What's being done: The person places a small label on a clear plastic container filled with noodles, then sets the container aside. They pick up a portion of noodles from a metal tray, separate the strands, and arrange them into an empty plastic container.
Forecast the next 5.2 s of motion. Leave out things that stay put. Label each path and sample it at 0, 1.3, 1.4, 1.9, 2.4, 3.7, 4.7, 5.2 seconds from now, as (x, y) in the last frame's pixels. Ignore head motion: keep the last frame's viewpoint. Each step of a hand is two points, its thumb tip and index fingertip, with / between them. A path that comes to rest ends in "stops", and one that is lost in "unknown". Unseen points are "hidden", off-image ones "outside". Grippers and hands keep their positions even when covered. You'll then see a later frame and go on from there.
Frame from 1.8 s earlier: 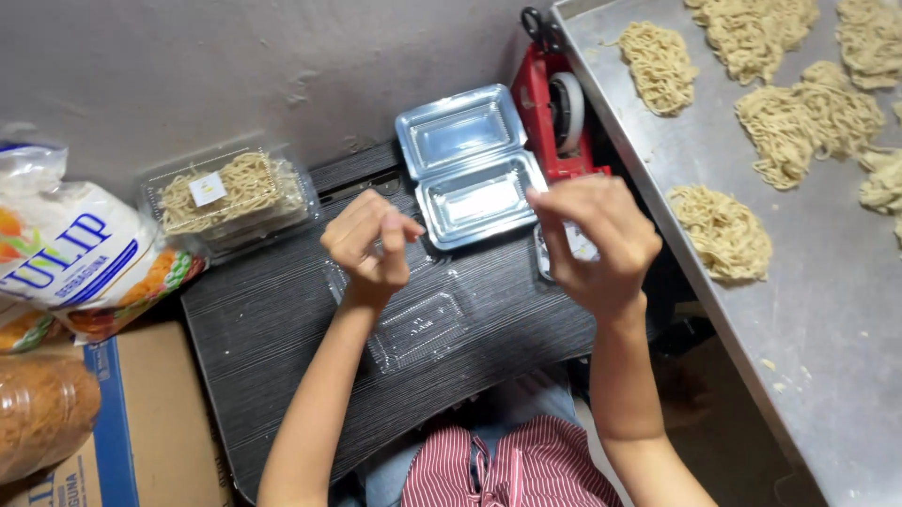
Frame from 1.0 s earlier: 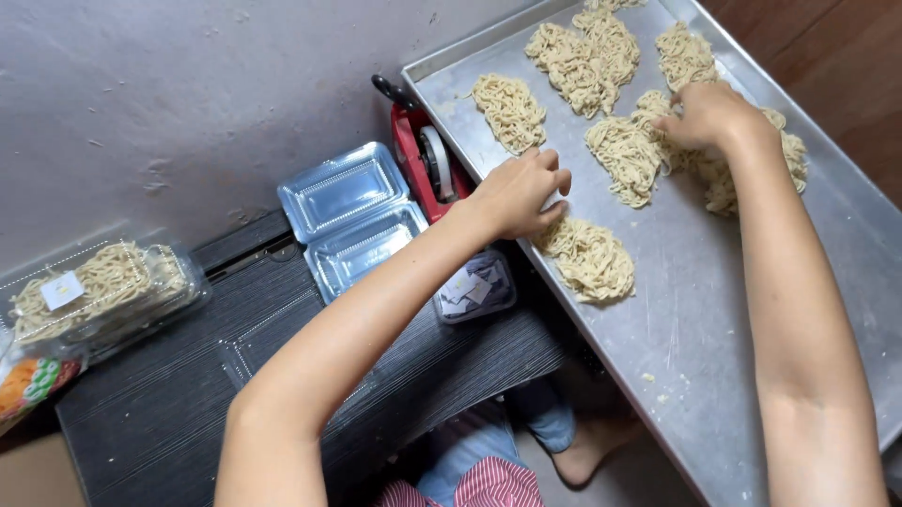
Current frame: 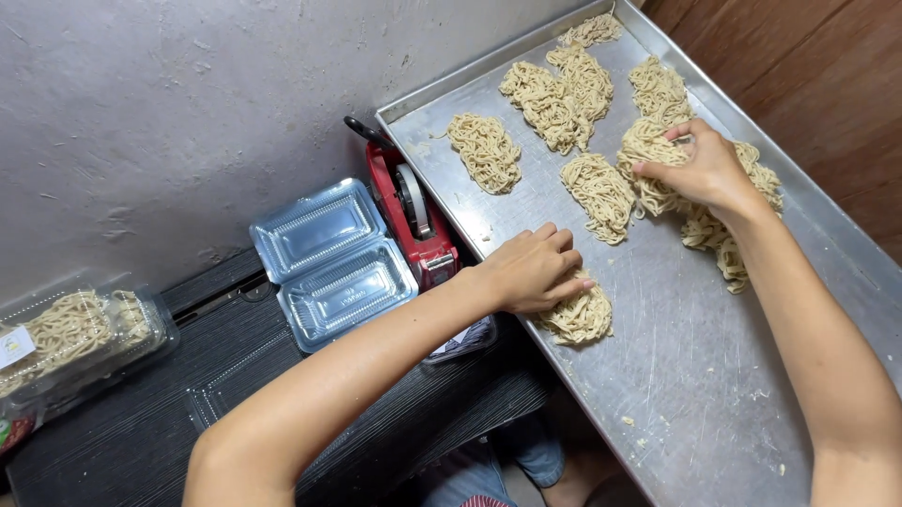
small clump of yellow noodles: (654, 155) (656, 308) (665, 307) (704, 299) (691, 335) (655, 362) (670, 366) (664, 374)
left hand: (593, 287)/(567, 273) (632, 304)/(636, 278) (647, 286)/(629, 287) (699, 301)/(693, 308) (685, 357)/(691, 341) (671, 326)/(661, 330) (697, 347)/(693, 337) (699, 353)/(698, 330)
right hand: (633, 171)/(663, 140) (665, 303)/(661, 287) (685, 300)/(679, 271) (754, 271)/(756, 248) (690, 353)/(685, 313) (683, 352)/(690, 338) (694, 365)/(708, 332) (716, 343)/(713, 346)

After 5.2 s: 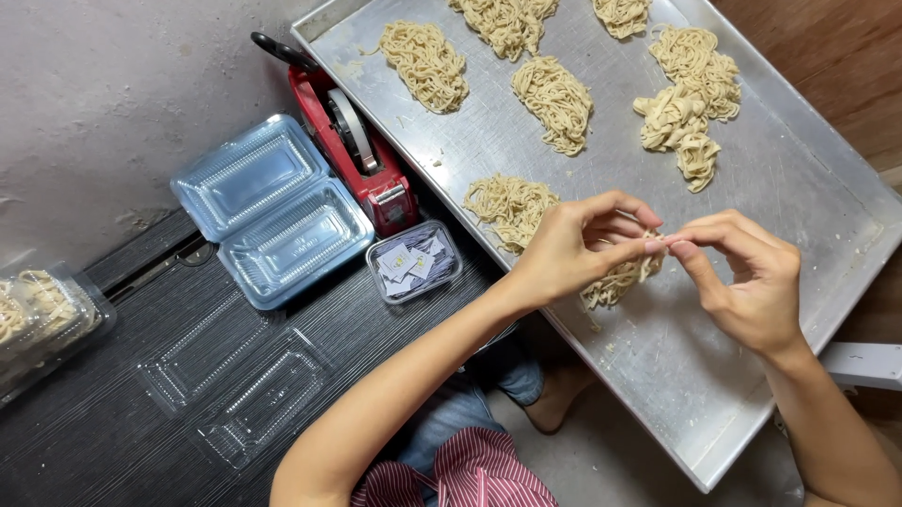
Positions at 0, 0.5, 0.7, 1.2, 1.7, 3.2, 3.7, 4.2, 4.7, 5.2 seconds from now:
left hand: (657, 249)/(656, 228) (654, 239)/(672, 224) (634, 228)/(655, 216) (651, 271)/(653, 243) (619, 281)/(646, 255) (628, 242)/(633, 224) (607, 220)/(608, 212) (639, 241)/(646, 232) (618, 288)/(609, 255) (620, 263)/(621, 245)
right hand: (674, 240)/(671, 243) (666, 265)/(675, 231) (672, 265)/(664, 243) (668, 262)/(664, 245) (714, 238)/(714, 236) (657, 271)/(660, 270) (658, 308)/(679, 307) (648, 254)/(647, 256) (642, 288)/(626, 229) (669, 265)/(664, 248)

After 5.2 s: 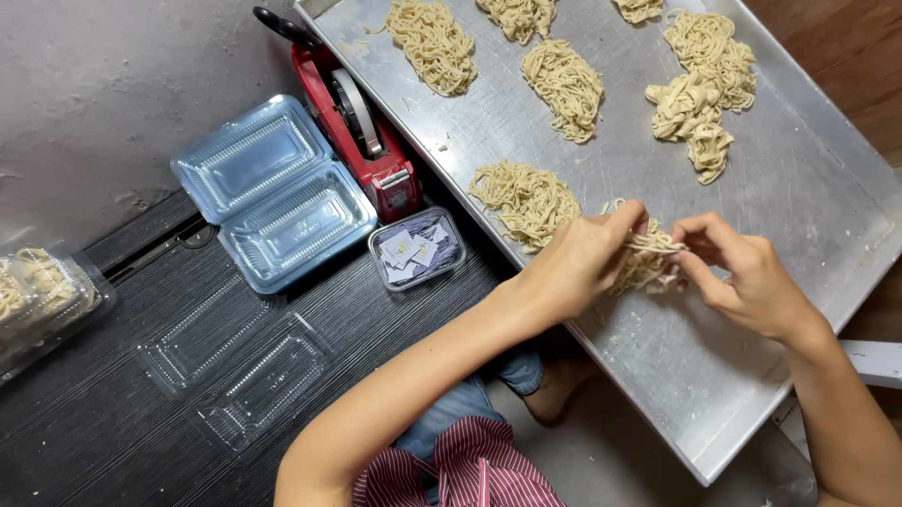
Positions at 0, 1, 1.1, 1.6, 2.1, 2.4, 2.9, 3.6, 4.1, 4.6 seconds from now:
small clump of yellow noodles: (643, 256) (621, 247) (623, 252) (622, 257) (631, 274) (642, 286) (643, 272) (650, 268) (662, 267) (660, 261)
left hand: (630, 256)/(632, 237) (614, 277)/(597, 260) (618, 266)/(597, 258) (606, 307)/(600, 267) (632, 313)/(612, 276) (622, 288)/(638, 275) (646, 295)/(634, 261) (667, 279)/(657, 260) (657, 286)/(632, 260) (653, 243)/(661, 235)
right hand: (679, 260)/(675, 242) (613, 297)/(622, 264) (615, 298)/(624, 254) (634, 297)/(637, 279) (662, 290)/(654, 263) (659, 297)/(654, 246) (651, 297)/(659, 264) (669, 288)/(650, 262) (698, 272)/(685, 256) (673, 269)/(678, 245)

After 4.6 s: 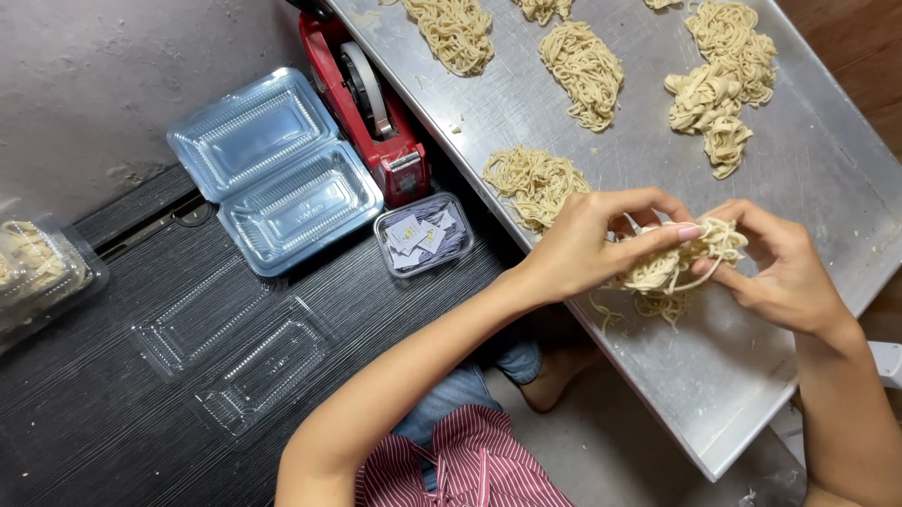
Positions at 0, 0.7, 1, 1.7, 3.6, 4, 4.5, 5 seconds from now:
small clump of yellow noodles: (684, 255) (685, 239) (681, 226) (661, 241) (766, 209) (365, 311) (180, 335) (166, 362)
left hand: (685, 237)/(691, 229) (651, 205)/(664, 225) (653, 275)/(653, 239) (683, 260)/(678, 229) (601, 265)/(649, 211) (348, 341)/(341, 261) (199, 321)/(190, 301) (164, 344)/(157, 327)
right hand: (692, 264)/(698, 239) (745, 212)/(769, 194) (750, 219)/(773, 198) (675, 268)/(691, 244) (855, 169)/(863, 129) (373, 283)/(341, 261) (192, 365)/(171, 315) (193, 369)/(159, 318)

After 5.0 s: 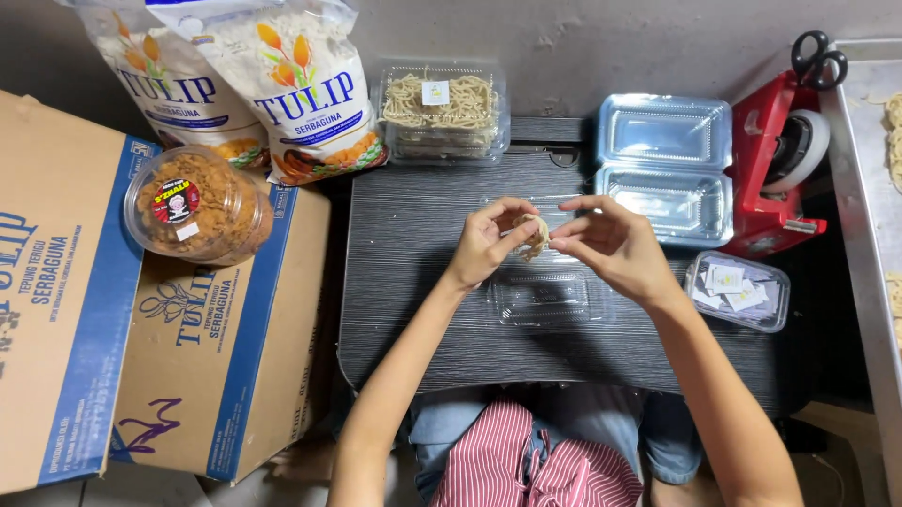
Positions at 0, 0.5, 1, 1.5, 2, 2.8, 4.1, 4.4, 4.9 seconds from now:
small clump of yellow noodles: (531, 235) (529, 257) (541, 265) (536, 265) (535, 265) (538, 274) stops
left hand: (539, 223)/(539, 209) (544, 262)/(541, 234) (547, 264)/(547, 243) (546, 261)/(543, 243) (548, 266)/(545, 246) (559, 296)/(564, 257) (547, 273)/(551, 240) stops
right hand: (552, 252)/(558, 204) (544, 271)/(552, 233) (551, 277)/(561, 242) (550, 284)/(563, 262) (560, 268)/(557, 267) (625, 243)/(602, 249) (556, 282)/(559, 273) (549, 285)/(553, 275) (551, 280)/(560, 273)

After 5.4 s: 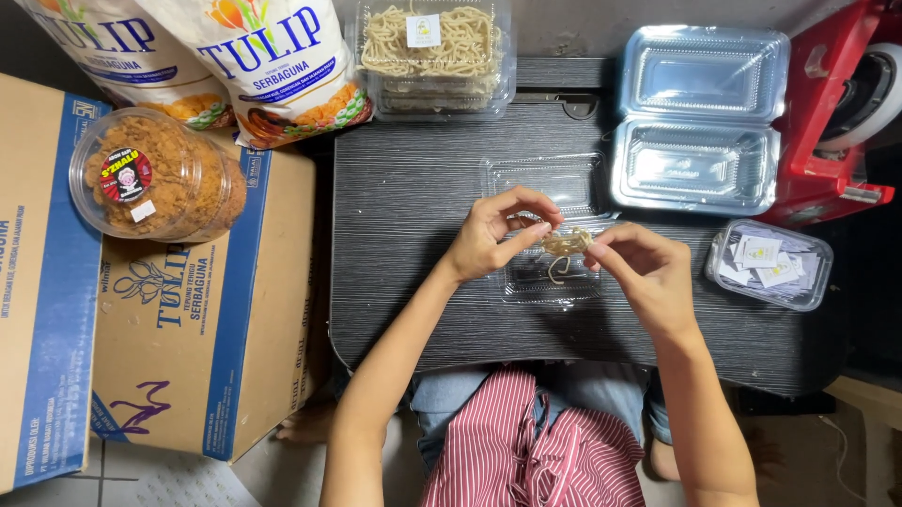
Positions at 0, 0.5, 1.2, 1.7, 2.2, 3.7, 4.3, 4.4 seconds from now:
small clump of yellow noodles: (565, 244) (543, 256) (535, 265) (544, 258) (545, 256) (548, 243) (570, 263) (570, 263)
left hand: (551, 229)/(558, 208) (551, 218)/(556, 207) (535, 202)/(540, 197) (549, 234)/(565, 219) (548, 260)/(543, 246) (551, 225)/(555, 216) stops
right hand: (586, 248)/(587, 245) (565, 258)/(562, 246) (534, 231)/(541, 232) (574, 223)/(568, 225) (581, 282)/(580, 281) (572, 240)/(578, 211) (584, 243)/(584, 232) (578, 248)/(575, 227)

